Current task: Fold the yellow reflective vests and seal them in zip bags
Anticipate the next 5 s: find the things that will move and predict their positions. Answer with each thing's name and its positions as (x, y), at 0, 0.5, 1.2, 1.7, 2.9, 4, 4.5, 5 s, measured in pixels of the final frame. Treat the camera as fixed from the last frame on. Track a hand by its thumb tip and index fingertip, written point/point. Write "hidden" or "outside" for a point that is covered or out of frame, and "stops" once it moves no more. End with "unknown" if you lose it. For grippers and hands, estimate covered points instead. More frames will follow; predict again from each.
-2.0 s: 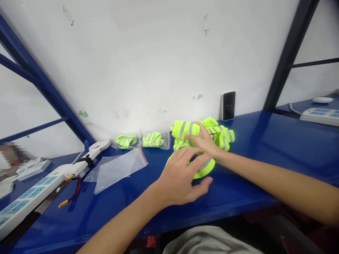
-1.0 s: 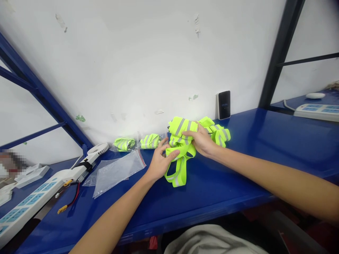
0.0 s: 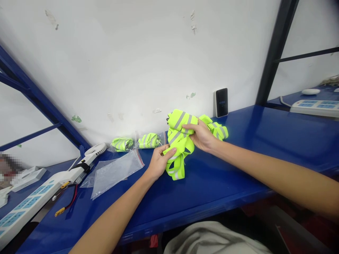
yellow reflective vest: (180, 139) (180, 142) (179, 147) (181, 136) (183, 130) (186, 129) (180, 134) (177, 136)
left hand: (177, 149)/(171, 157) (178, 150)/(174, 140) (181, 152)/(179, 140) (179, 161)/(188, 162) (181, 154)/(163, 132) (175, 149)/(176, 150) (182, 149)/(182, 157) (176, 152)/(182, 154)
right hand: (181, 126)/(184, 119) (180, 130)/(183, 120) (178, 137)/(181, 123) (182, 128)/(187, 119) (187, 122)/(195, 116) (190, 118)/(198, 110) (183, 124)/(191, 115) (179, 126)/(189, 113)

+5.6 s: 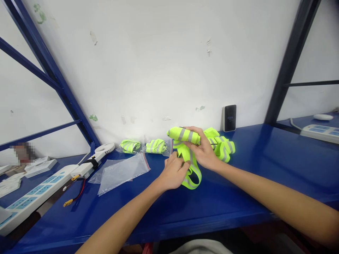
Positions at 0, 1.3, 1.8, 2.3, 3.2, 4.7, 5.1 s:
yellow reflective vest: (185, 150) (186, 153) (182, 154) (180, 160) (184, 155) (183, 145) (185, 144)
left hand: (189, 160)/(188, 171) (184, 154)/(174, 138) (188, 155)/(181, 141) (186, 157)/(183, 150) (182, 160)/(176, 141) (184, 160)/(181, 151) (181, 160)/(182, 159)
right hand: (187, 143)/(187, 130) (185, 142)/(188, 130) (186, 143)/(186, 131) (187, 157)/(177, 152) (185, 154)/(180, 135) (185, 144)/(189, 130) (188, 139)/(184, 129)

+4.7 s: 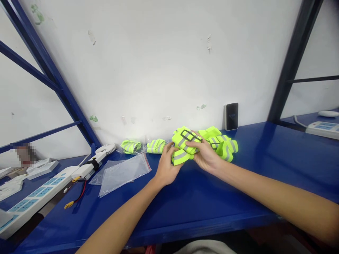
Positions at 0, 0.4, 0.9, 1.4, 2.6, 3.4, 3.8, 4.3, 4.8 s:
yellow reflective vest: (184, 145) (186, 143) (187, 143) (185, 147) (185, 150) (184, 155) (185, 174) (183, 172) (181, 171)
left hand: (186, 160)/(182, 151) (183, 160)/(183, 159) (174, 156)/(181, 147) (178, 157)/(183, 155) (184, 155)/(181, 151) (182, 158)/(174, 142) (179, 161)/(191, 152) (184, 159)/(186, 154) (182, 158)/(182, 149)
right hand: (186, 143)/(190, 129) (189, 138)/(185, 128) (191, 137)/(187, 129) (188, 143)/(191, 129) (189, 145)/(188, 135) (188, 154)/(184, 139) (182, 160)/(177, 153) (184, 163)/(177, 150) (179, 159)/(174, 153)

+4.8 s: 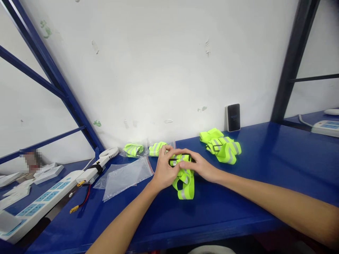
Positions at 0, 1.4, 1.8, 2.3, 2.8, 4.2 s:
yellow reflective vest: (184, 174) (184, 153) (185, 158) (185, 168) (184, 164) (192, 237)
clear zip bag: (128, 177) (128, 177) (128, 177) (128, 177) (128, 177) (142, 166)
left hand: (185, 161)/(184, 151) (180, 160)/(183, 159) (181, 163)/(183, 159) (188, 176)/(182, 151) (186, 169)/(185, 155) (160, 174)/(156, 145)
right hand: (182, 162)/(176, 156) (185, 152)/(183, 142) (185, 156)/(180, 148) (185, 162)/(177, 160) (183, 163)/(177, 152) (213, 251)/(185, 243)

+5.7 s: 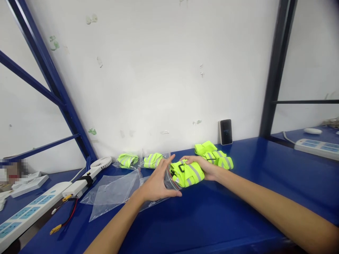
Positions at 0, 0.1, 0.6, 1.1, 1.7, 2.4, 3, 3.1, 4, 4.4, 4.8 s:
yellow reflective vest: (187, 174) (189, 176) (192, 168) (188, 174) (186, 180) (182, 179) (181, 179) (180, 176) (175, 178) (158, 179) (157, 178)
clear zip bag: (158, 189) (159, 189) (160, 185) (160, 186) (161, 185) (161, 183) (164, 181) (164, 179) (164, 180) (169, 181) (170, 181)
left hand: (182, 198)/(175, 157) (183, 202)/(176, 158) (184, 198)/(173, 155) (185, 197)/(176, 157) (184, 198)/(183, 164) (187, 199)/(176, 161) (190, 194)/(183, 166) (187, 191)/(180, 164) (183, 188)/(179, 165) (189, 186)/(190, 164) (187, 183)/(187, 163)
right hand: (187, 165)/(181, 164) (188, 164)/(182, 162) (193, 159)/(182, 155) (188, 164)/(182, 162) (183, 169)/(181, 167) (181, 171)/(179, 167) (182, 167)/(182, 165) (181, 168)/(183, 165) (179, 173)/(180, 170) (181, 178)/(178, 179) (183, 179)/(182, 184)

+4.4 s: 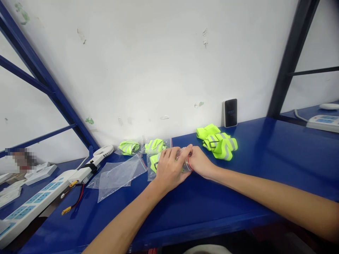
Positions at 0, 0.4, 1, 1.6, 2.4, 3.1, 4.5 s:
yellow reflective vest: (158, 162) (156, 161) (176, 160) (182, 175) (185, 172) (192, 188) (191, 188)
clear zip bag: (168, 164) (168, 163) (176, 157) (183, 175) (186, 172) (192, 188) (190, 190)
left hand: (189, 167)/(191, 146) (188, 165)/(187, 145) (165, 145)/(155, 131) (174, 153)/(170, 145) (172, 151)/(174, 152) (182, 159)/(182, 163) (180, 159)/(181, 163)
right hand: (182, 161)/(178, 162) (184, 161)/(182, 166) (181, 144)/(180, 148) (181, 149)/(178, 154) (185, 152)/(183, 151) (186, 159)/(186, 162) (182, 159)/(182, 161)

